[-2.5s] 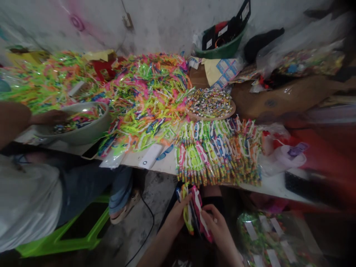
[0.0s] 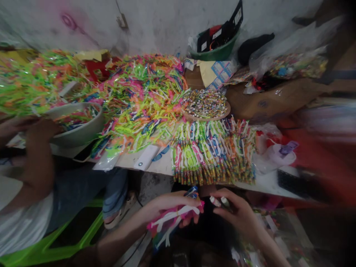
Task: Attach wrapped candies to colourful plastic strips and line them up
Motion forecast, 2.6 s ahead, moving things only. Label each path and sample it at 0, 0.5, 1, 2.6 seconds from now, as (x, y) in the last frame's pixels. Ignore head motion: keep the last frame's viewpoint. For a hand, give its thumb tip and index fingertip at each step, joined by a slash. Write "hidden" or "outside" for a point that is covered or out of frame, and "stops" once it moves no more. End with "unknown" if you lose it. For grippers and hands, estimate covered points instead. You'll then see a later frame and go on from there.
bunch of colourful plastic strips: (175, 221) (174, 223) (179, 222) (188, 207)
pink plastic strip: (175, 216) (174, 217) (174, 221) (200, 159)
few wrapped candies: (220, 202) (214, 205) (211, 212) hidden
left hand: (201, 205)/(202, 214) (203, 207)/(203, 217) (201, 214)/(198, 222) (194, 203)/(193, 207)
right hand: (214, 209)/(211, 196) (210, 211)/(202, 200) (208, 216)/(200, 210) (206, 161)/(208, 161)

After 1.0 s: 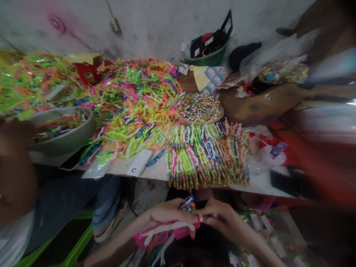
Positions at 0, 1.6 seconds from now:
bunch of colourful plastic strips: (174, 230) (183, 214)
pink plastic strip: (169, 230) (196, 163)
left hand: (196, 221)/(194, 229) (190, 209)/(189, 213)
right hand: (204, 222)/(195, 216) (201, 165)/(203, 164)

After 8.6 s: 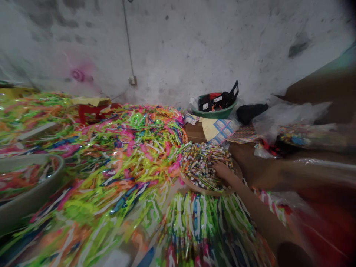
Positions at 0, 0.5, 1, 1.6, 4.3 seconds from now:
right hand: (213, 172)/(212, 168) (213, 168)/(212, 163) outside unknown

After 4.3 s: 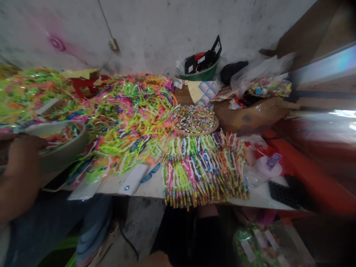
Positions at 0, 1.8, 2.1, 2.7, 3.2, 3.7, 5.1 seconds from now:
bunch of colourful plastic strips: hidden hidden (171, 220) (173, 214) (176, 221) (184, 225) (184, 244)
handful of wrapped candies: hidden (216, 178) (210, 195) (205, 206) (203, 223) (204, 233) (207, 200)
orange plastic strip: hidden hidden (165, 240) (162, 238) (159, 246) (159, 247) hidden

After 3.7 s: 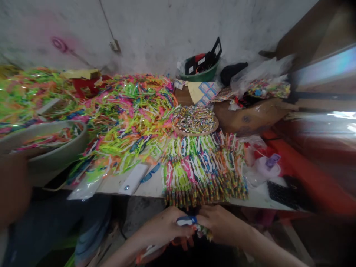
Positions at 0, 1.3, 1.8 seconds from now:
bunch of colourful plastic strips: (184, 224) (184, 244) (170, 212)
handful of wrapped candies: (204, 232) (206, 200) (204, 208)
left hand: (193, 233)/(196, 238) (187, 240)/(189, 243) (187, 214)/(188, 203)
right hand: (205, 230)/(198, 226) (200, 207)/(200, 196) (195, 216)/(194, 206)

